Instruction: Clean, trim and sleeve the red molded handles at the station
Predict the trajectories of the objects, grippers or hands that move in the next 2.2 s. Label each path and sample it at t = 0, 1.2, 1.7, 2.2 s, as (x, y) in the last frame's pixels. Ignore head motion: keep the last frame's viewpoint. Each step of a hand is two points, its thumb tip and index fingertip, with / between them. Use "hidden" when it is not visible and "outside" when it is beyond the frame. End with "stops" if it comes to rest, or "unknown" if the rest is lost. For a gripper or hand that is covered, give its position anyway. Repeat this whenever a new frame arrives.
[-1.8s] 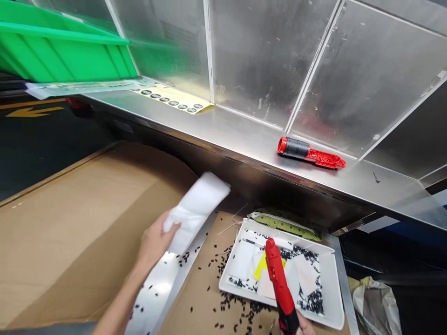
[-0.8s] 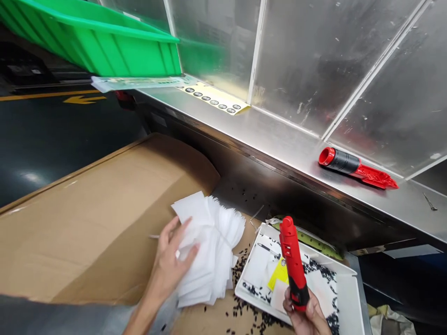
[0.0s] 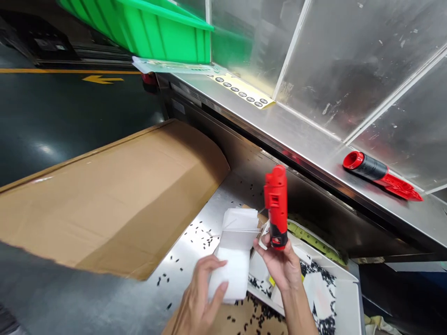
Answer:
red and black molded handle: (277, 208) (233, 207) (230, 212) (241, 208)
bundle of white foam sleeves: (235, 253) (222, 264) stops
left hand: (225, 281)/(221, 259) (209, 241)/(212, 238) (192, 231)/(198, 238) (214, 255)/(217, 246)
right hand: (288, 243)/(274, 229) (247, 236)/(239, 230) (243, 238)/(238, 233) (250, 236)/(245, 232)

